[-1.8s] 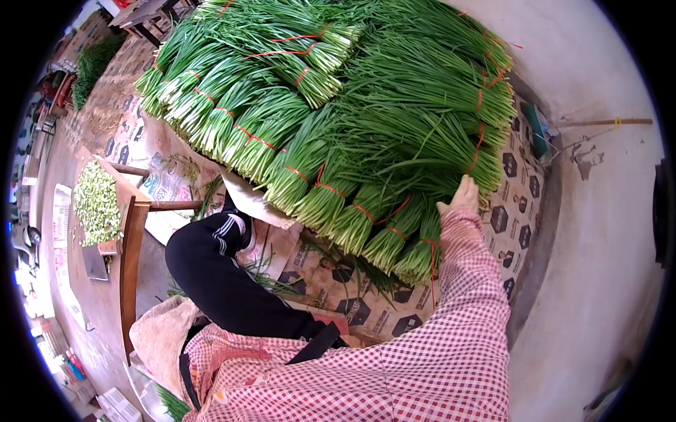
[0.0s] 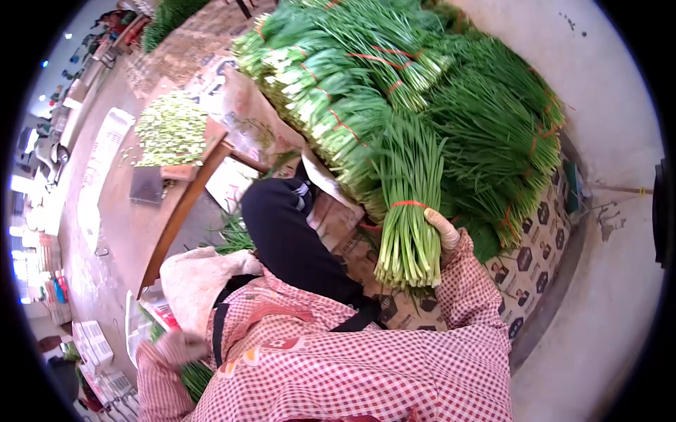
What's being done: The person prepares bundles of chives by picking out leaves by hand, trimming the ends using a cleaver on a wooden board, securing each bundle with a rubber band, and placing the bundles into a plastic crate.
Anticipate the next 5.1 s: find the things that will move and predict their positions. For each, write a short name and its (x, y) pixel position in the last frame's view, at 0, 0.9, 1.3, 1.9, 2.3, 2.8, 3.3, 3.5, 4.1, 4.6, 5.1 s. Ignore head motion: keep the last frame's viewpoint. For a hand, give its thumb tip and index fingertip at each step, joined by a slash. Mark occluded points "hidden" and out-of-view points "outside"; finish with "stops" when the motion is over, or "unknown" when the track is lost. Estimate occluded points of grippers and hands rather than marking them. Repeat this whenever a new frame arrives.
bundle of chives with red tie: (410, 195) (117, 301) (119, 294) (115, 281) (121, 270) (136, 245) (105, 291) (108, 291) (142, 297) (121, 292) (105, 339)
single green chive leaf: hidden hidden (117, 258) (162, 270) (117, 219) hidden hidden hidden hidden hidden hidden
right hand: (421, 212)/(399, 206) (134, 301)/(137, 285) (136, 297)/(132, 283) (154, 294)/(152, 288) (129, 254)/(129, 255) (131, 295)/(128, 284) (143, 272)/(149, 261) (134, 211)/(129, 237) (150, 224)/(145, 231) (119, 245)/(122, 243) (113, 301)/(102, 277)

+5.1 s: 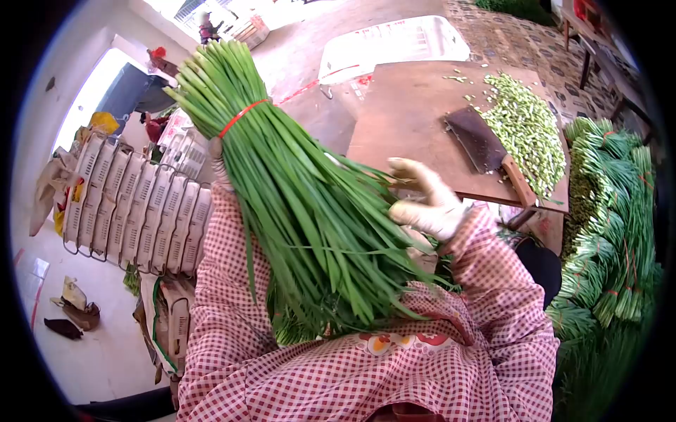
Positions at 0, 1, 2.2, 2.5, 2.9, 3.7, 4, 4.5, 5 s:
bundle of chives with red tie: (290, 190) (368, 229) (393, 242) (396, 236) (396, 238) (376, 228) (361, 223) (365, 226) (346, 259)
left hand: (217, 139)/(235, 113) (315, 192)/(341, 165) (346, 218)/(380, 150) (349, 219)/(383, 153) (347, 207)/(383, 159) (314, 184)/(343, 143) (282, 170)/(306, 138) (271, 168)/(291, 145) (275, 178)/(292, 162)
right hand: (395, 215)/(395, 166) (431, 227)/(427, 221) (433, 257)/(435, 243) (427, 257)/(435, 248) (422, 252)/(422, 240) (425, 273)/(426, 269) (493, 266)/(495, 249) (505, 251)/(497, 249) (467, 275)/(470, 264)

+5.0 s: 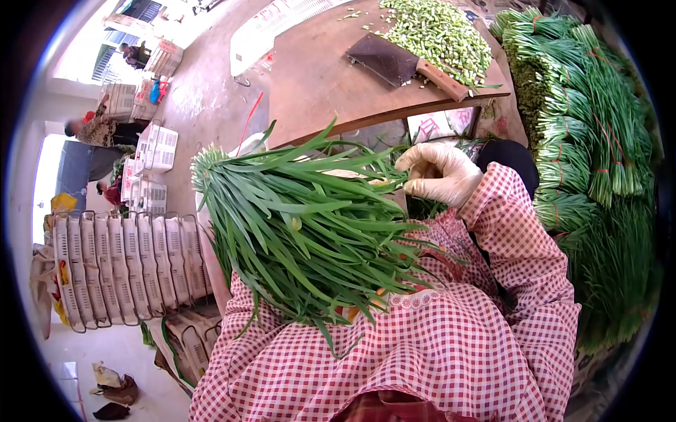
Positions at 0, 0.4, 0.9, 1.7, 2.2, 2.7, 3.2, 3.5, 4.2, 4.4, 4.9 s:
bundle of chives with red tie: (296, 222) (273, 121) (212, 178) (318, 191) (356, 194) (322, 197) (320, 198) (319, 201) (328, 197) (326, 198) (332, 196)
left hand: (198, 173)/(212, 154) (199, 182)/(212, 163) (182, 228)/(181, 198) (284, 235)/(291, 187) (323, 247)/(312, 176) (296, 240)/(306, 211) (292, 242)/(303, 217) (294, 249)/(303, 222) (289, 255)/(303, 225) (289, 257)/(303, 225) (305, 252)/(309, 225)
right hand: (404, 185)/(403, 173) (409, 190)/(407, 191) (300, 170)/(267, 166) (332, 218)/(323, 200) (365, 192)/(358, 182) (391, 180)/(383, 177) (446, 117)/(439, 112) (361, 151)/(361, 133) (370, 113)/(364, 102) (359, 117)/(355, 107) (408, 63)/(402, 71)

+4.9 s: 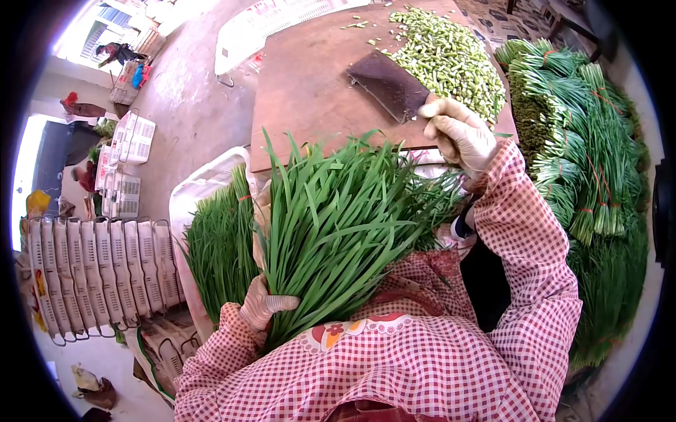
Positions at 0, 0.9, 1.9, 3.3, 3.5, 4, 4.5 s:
bundle of chives with red tie: (325, 245) (334, 243) (339, 243) (283, 239) (291, 240) (303, 236) (314, 234)
left hand: (299, 306)/(300, 271) (311, 303)/(303, 261) (310, 297)/(305, 264) (260, 294)/(276, 263) (253, 284)/(274, 262) (288, 287)/(249, 231) (299, 264)/(275, 226)
right hand: (432, 115)/(423, 121) (371, 141)/(362, 130) (386, 88)/(380, 96) (439, 190)/(434, 185) (398, 272)/(391, 254) (332, 286)/(312, 262) (318, 239)/(320, 240)

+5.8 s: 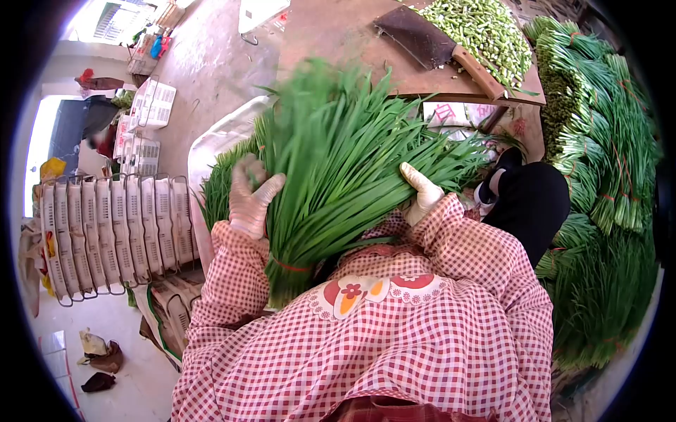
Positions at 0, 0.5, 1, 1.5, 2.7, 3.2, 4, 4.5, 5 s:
bundle of chives with red tie: (325, 185) (341, 177) (346, 176) (347, 175) (342, 167) stops
left hand: (279, 177)/(266, 163) (324, 222)/(314, 185) (330, 214)/(310, 166) (328, 203)/(310, 163) (322, 190)/(311, 159) (315, 188)/(303, 158) stops
right hand: (404, 164)/(390, 158) (405, 181)/(394, 176) (351, 201)/(353, 200) (355, 203)/(354, 206) (337, 219)/(332, 206) (349, 200)/(349, 194) (340, 179)/(347, 177) (341, 188)/(344, 178) (345, 197)/(349, 183)

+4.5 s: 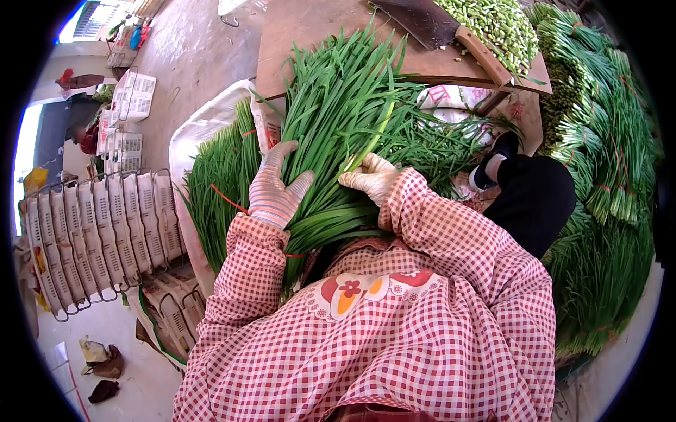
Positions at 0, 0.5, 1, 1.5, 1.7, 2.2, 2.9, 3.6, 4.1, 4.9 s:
bundle of chives with red tie: (333, 156) (332, 158) (329, 152) (328, 150) (329, 151) (328, 150) (326, 159) (317, 155) (319, 161) (252, 155)
yellowed chive leaf: (373, 139) (375, 147) (364, 156) (361, 160) (368, 157) (381, 145) hidden hidden hidden hidden
left hand: (309, 176)/(293, 145) (308, 176)/(292, 146) (308, 177)/(294, 146) (309, 177)/(295, 147) (311, 177)/(297, 146) (310, 179)/(295, 147) (305, 192)/(278, 143) (300, 201)/(263, 141) (281, 191)/(262, 148) (197, 178)/(227, 132)
right hand: (336, 178)/(339, 167) (341, 189)/(345, 173) (326, 209)/(323, 199) (318, 213)/(318, 198) (316, 212)/(320, 199) (332, 179)/(336, 174) (431, 223)/(429, 202) (352, 162)/(365, 169) (398, 157)/(384, 158) (483, 138)/(453, 130)

